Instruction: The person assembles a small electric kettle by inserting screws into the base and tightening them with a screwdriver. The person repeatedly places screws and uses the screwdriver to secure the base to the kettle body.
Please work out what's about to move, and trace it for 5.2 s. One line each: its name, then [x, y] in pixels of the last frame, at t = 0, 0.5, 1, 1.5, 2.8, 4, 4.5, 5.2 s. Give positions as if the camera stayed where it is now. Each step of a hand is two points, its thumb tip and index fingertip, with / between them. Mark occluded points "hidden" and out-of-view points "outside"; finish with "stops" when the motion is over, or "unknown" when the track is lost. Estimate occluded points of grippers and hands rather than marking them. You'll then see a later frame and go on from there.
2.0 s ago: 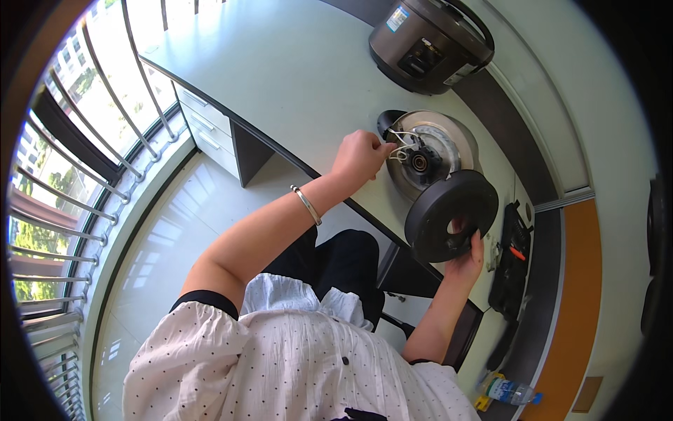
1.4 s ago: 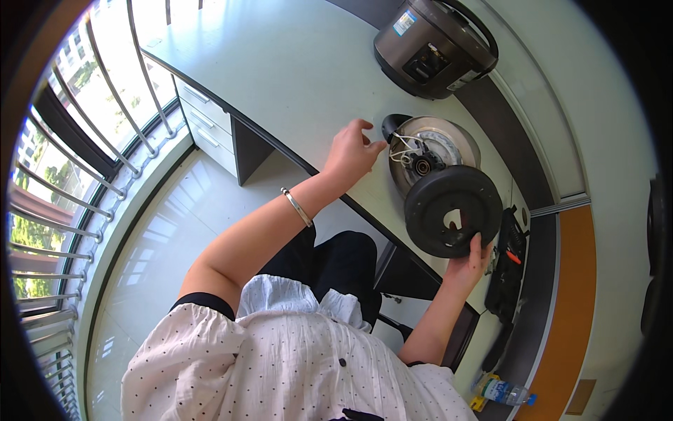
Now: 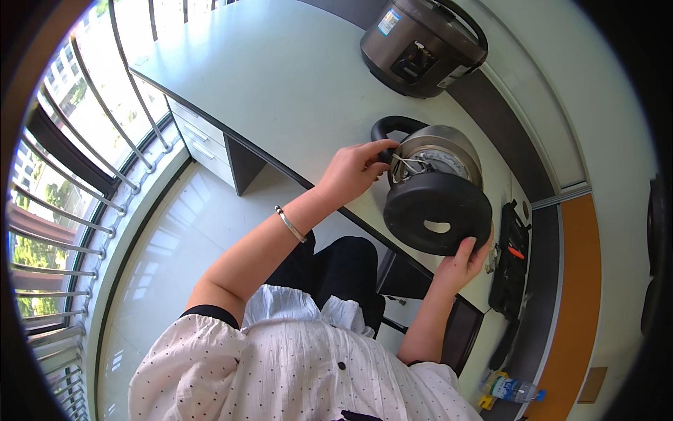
steel electric kettle with black handle: [435, 158] [434, 151] [433, 145] [433, 140] [436, 139] [440, 136] [450, 150] [462, 167]
round black kettle base cover: [437, 215] [432, 196] [435, 194] [436, 190] [433, 189] [435, 185] [441, 197] [448, 212]
left hand: [380, 167]/[394, 145] [376, 167]/[395, 147] [374, 164]/[397, 149] [397, 181]/[400, 154] [398, 189]/[400, 150] [397, 185]/[400, 150] [406, 191]/[416, 154] [424, 203]/[449, 166]
right hand: [471, 238]/[485, 219] [464, 213]/[483, 196] [468, 208]/[485, 193] [474, 205]/[490, 193] [465, 198]/[487, 189] [442, 193]/[487, 175] [446, 208]/[488, 204] [448, 223]/[480, 220]

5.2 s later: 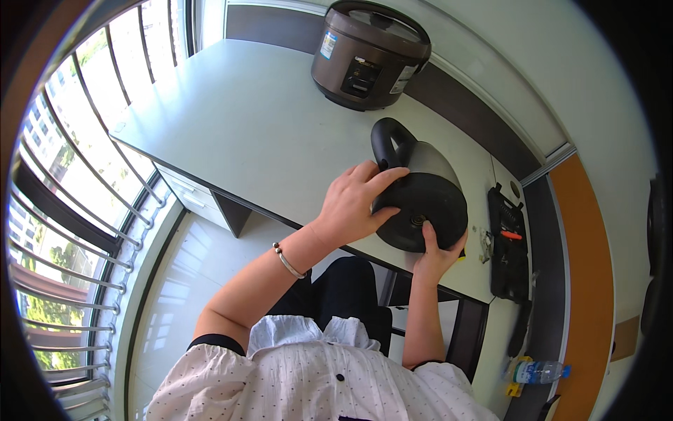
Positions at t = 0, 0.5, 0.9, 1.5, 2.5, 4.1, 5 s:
steel electric kettle with black handle: [426, 166] [428, 168] [424, 171] [422, 168] [412, 151] [391, 163] [381, 148]
round black kettle base cover: [420, 214] [423, 216] [420, 220] [415, 218] [391, 195] [388, 218] [378, 203]
left hand: [391, 211]/[404, 170] [390, 229]/[377, 150] [396, 230]/[399, 162] [388, 218]/[393, 173] [355, 185]/[349, 167] [361, 234]/[349, 174] [342, 217]/[332, 161]
right hand: [424, 224]/[459, 213] [428, 225]/[457, 214] [425, 228]/[449, 211] [416, 230]/[445, 210] [438, 200]/[449, 178] [416, 215]/[437, 189] [400, 189]/[423, 167]

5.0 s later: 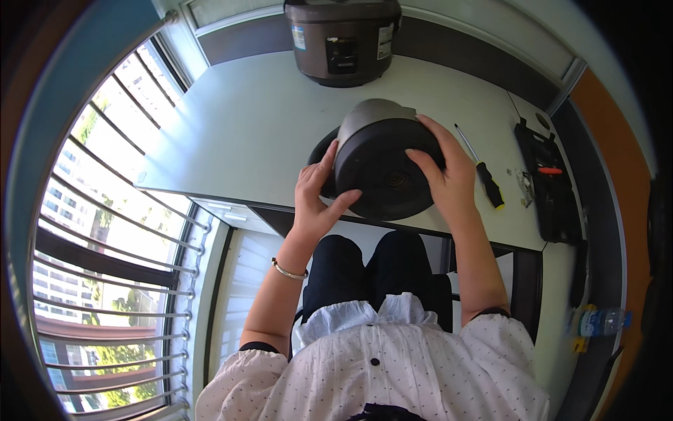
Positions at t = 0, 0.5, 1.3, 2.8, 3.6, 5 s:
steel electric kettle with black handle: [374, 116] [382, 106] [388, 100] hidden hidden [376, 98]
round black kettle base cover: [390, 171] [389, 165] [389, 157] [386, 153] [388, 154] [393, 150]
left hand: [360, 194]/[334, 143] [350, 185]/[327, 142] [351, 167]/[328, 133] [344, 162]/[327, 131] [348, 162]/[327, 132] [352, 160]/[331, 129]
right hand: [407, 150]/[422, 121] [406, 141]/[417, 111] [406, 128]/[424, 106] [399, 120]/[418, 102] [406, 125]/[416, 100] [406, 118]/[409, 93]

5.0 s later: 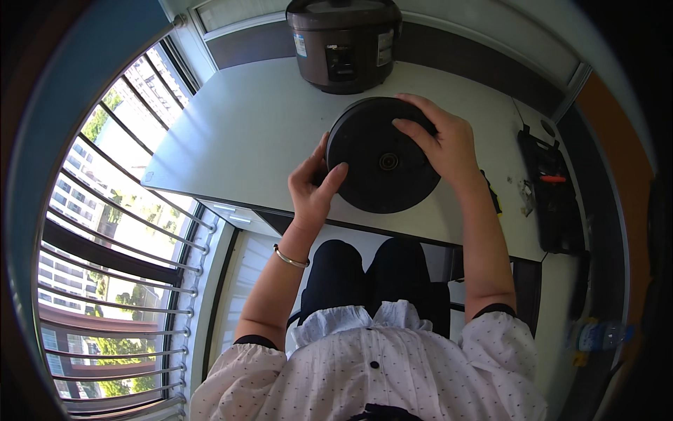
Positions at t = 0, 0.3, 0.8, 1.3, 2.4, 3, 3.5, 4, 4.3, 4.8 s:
steel electric kettle with black handle: [368, 105] [361, 103] [356, 107] [353, 107] hidden hidden hidden [352, 113] [359, 115] [359, 116]
round black kettle base cover: [385, 157] [385, 154] [385, 156] [384, 154] [382, 155] [378, 155] [383, 152] [393, 155] [398, 160] [391, 164]
right hand: [397, 125]/[401, 100] [393, 121]/[400, 96] [395, 122]/[405, 98] [394, 119]/[404, 98] [392, 122]/[404, 99] [390, 122]/[401, 100] [394, 117]/[405, 97] [409, 120]/[415, 103] [405, 125]/[413, 103] [392, 137]/[399, 105]

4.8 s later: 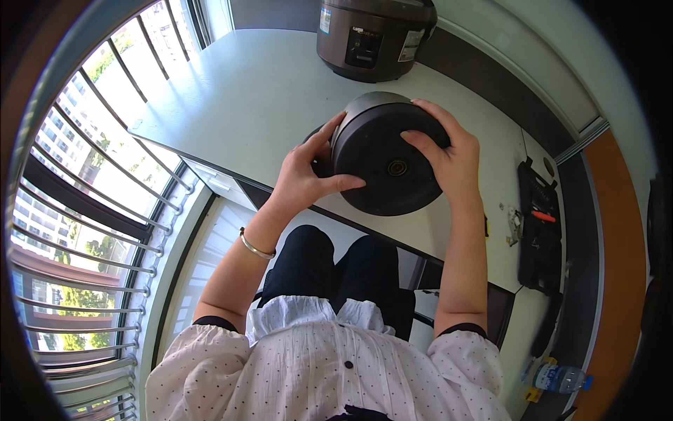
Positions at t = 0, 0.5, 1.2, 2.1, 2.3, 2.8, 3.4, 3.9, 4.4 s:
steel electric kettle with black handle: [371, 104] [385, 109] hidden hidden hidden hidden hidden hidden hidden
round black kettle base cover: [392, 161] [400, 168] [387, 159] [388, 158] [391, 160] [384, 155] [383, 156] [384, 157] [380, 150]
left hand: [358, 181]/[342, 115] [356, 193]/[348, 119] [343, 179]/[329, 117] [343, 175]/[330, 117] [345, 174]/[332, 119] [340, 170]/[327, 118] [345, 179]/[331, 119] [346, 175]/[329, 118] [341, 167]/[331, 122]
right hand: [401, 133]/[416, 104] [411, 143]/[426, 115] [411, 139]/[421, 105] [411, 135]/[422, 101] [413, 137]/[424, 106] [405, 127]/[417, 103] [404, 130]/[419, 105] [408, 133]/[425, 104] [436, 167]/[444, 146]

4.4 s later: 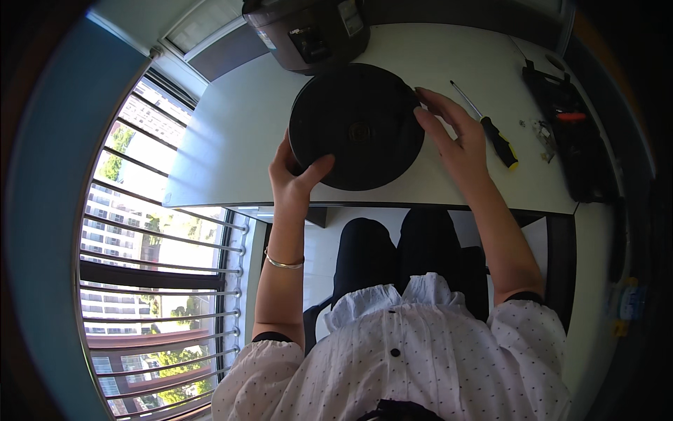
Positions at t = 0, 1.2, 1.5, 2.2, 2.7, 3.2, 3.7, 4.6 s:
right hand: [414, 116]/[418, 91] [374, 149]/[407, 108] [381, 150]/[406, 111] [384, 147]/[408, 111] [377, 149]/[402, 112] [385, 162]/[404, 124] [374, 127]/[404, 63] [361, 124]/[374, 64]

